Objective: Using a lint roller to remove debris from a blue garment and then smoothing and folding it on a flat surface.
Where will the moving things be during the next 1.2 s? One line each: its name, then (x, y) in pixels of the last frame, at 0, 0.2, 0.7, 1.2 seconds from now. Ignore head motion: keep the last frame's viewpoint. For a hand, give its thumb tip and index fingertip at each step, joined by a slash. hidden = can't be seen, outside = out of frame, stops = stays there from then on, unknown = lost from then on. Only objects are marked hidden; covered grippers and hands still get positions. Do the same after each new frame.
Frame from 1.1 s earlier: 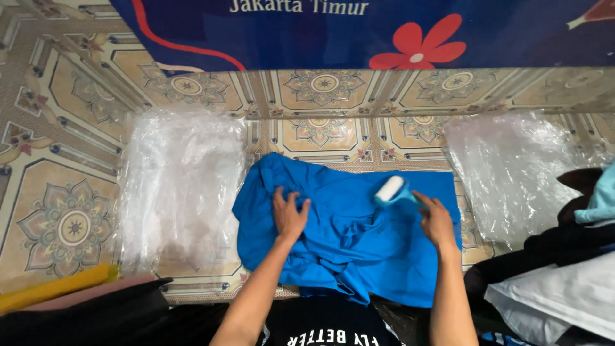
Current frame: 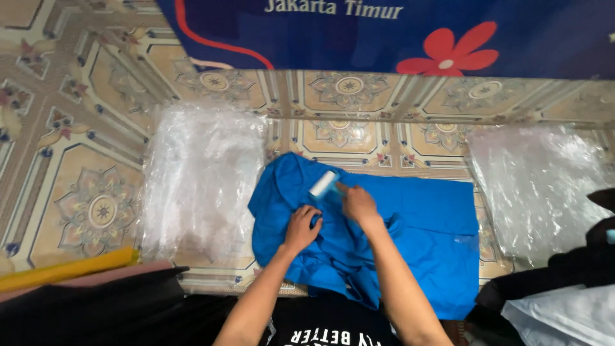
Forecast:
blue and white lint roller: (329, 185) (309, 178) (343, 180) (316, 191)
left hand: (321, 220)/(320, 215) (322, 219)/(321, 214) (313, 214)/(316, 211) (309, 224)/(317, 217)
right hand: (347, 198)/(336, 185) (325, 188)/(316, 173) (366, 180)/(357, 174) (344, 200)/(332, 187)

